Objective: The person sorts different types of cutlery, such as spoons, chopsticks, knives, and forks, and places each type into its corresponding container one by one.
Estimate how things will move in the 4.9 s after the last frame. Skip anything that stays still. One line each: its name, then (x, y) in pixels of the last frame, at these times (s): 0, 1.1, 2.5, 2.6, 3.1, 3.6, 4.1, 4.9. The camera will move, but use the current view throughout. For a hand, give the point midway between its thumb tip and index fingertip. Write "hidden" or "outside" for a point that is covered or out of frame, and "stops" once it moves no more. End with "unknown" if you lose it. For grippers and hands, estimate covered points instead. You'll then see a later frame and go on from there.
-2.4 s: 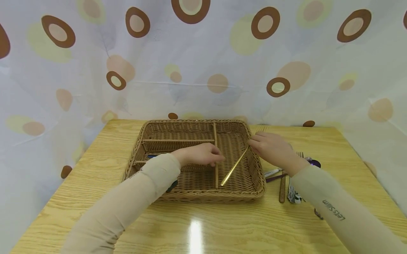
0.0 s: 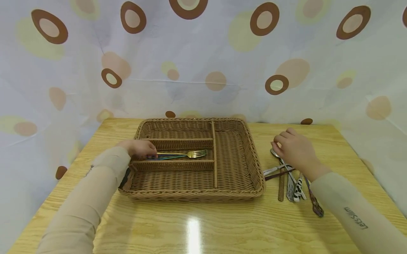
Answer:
iridescent fork with ornate handle: (310, 189) (310, 189) (303, 180) (303, 178) (305, 169) (307, 164) (295, 161) (259, 158)
left hand: (161, 155) (166, 155) (169, 150) (169, 150) (170, 151) (171, 150) (176, 147) (189, 148)
right hand: (276, 143) (306, 152) (300, 172) (301, 172) (307, 171) (309, 169) (299, 164) (269, 159)

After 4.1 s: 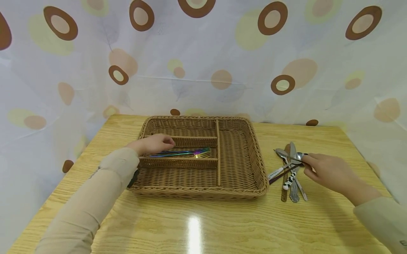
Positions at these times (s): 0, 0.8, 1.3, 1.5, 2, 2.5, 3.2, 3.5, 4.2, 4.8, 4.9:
iridescent fork with ornate handle: (300, 162) (263, 158) (243, 157) (232, 156) (219, 156) (214, 152) (198, 147) (182, 146) (176, 150) stops
left hand: (181, 144) (194, 147) (207, 149) (213, 151) (218, 158) (219, 156) (195, 148) (180, 148) (173, 150) (170, 151) (169, 152)
right hand: (304, 165) (273, 159) (254, 158) (247, 156) (232, 156) (227, 155) (240, 140) (260, 136) (275, 141) (281, 147) (282, 148)

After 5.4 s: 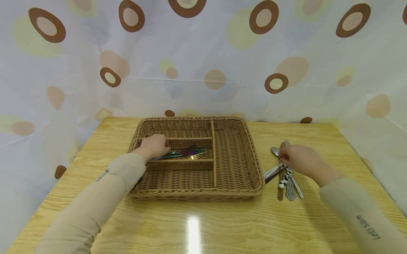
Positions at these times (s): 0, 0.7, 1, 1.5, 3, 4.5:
spoon with cow-pattern handle: (287, 176) (287, 176) (288, 176) (295, 168) (277, 152) (237, 149)
left hand: (173, 150) (178, 148) (177, 148) (177, 148) (226, 135) (240, 139)
right hand: (281, 159) (280, 171) (287, 184) (290, 177) (276, 162) (250, 163)

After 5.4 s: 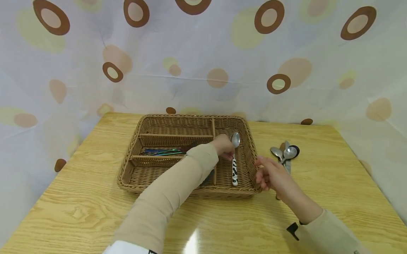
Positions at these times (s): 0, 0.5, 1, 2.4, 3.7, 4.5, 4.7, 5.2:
spoon with white handle: (284, 159) (284, 159) (284, 159) (281, 160) (278, 152) (259, 149) (254, 149) (244, 149)

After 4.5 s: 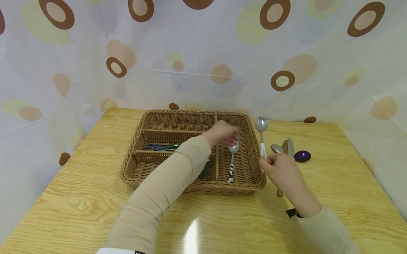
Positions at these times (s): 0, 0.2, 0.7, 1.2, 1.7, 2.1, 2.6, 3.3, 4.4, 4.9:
spoon with white handle: (263, 145) (257, 146) (247, 146) (240, 146) (237, 151) (238, 156) (238, 163) stops
purple spoon: (296, 158) (296, 158) (296, 158) (296, 158) (296, 158) (296, 158) (296, 158) (296, 158) (283, 163) (281, 162)
left hand: (242, 134) (244, 133) (251, 137) (244, 138) (240, 144) (241, 149) (244, 152) (242, 140) (235, 138) (237, 139)
right hand: (270, 163) (265, 164) (253, 165) (250, 165) (257, 162) (258, 161) (260, 161) (285, 154) (271, 173) (277, 180)

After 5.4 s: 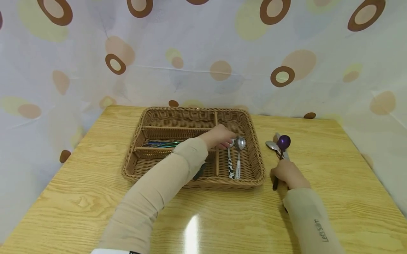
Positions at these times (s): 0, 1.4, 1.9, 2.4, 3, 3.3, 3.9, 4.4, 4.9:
purple spoon: (280, 159) (271, 146) (256, 148) (244, 150) (237, 148) (234, 147) (232, 150) (233, 152) (233, 156)
left hand: (238, 136) (238, 134) (240, 133) (248, 137) (242, 137) (240, 136) (236, 145) (240, 146) (244, 147)
right hand: (277, 173) (271, 156) (257, 157) (248, 159) (249, 155) (255, 152) (257, 153) (260, 152) (264, 152)

